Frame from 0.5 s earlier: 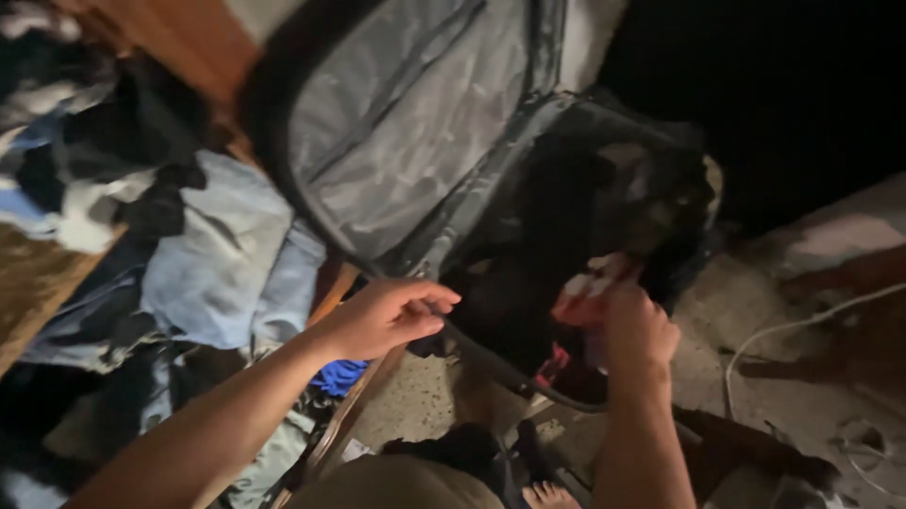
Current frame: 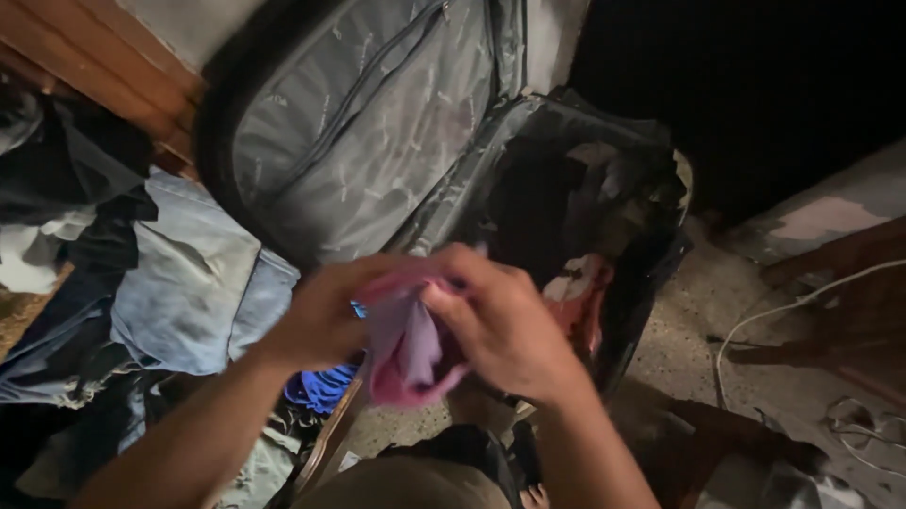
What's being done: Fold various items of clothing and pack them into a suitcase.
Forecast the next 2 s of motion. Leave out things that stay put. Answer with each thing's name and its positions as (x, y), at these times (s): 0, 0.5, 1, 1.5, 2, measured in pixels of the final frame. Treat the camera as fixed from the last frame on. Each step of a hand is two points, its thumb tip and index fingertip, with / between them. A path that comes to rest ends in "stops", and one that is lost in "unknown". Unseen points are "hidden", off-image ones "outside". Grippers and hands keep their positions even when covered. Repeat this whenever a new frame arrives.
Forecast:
purple underwear with pink waistband: (411, 336) (232, 362) (106, 491) (92, 467) (90, 476)
left hand: (401, 321)/(413, 257) (162, 426)/(156, 398) outside outside outside
right hand: (430, 291)/(427, 282) (277, 256)/(243, 277) (191, 396)/(191, 366) (181, 307)/(188, 320) (184, 395)/(222, 344)

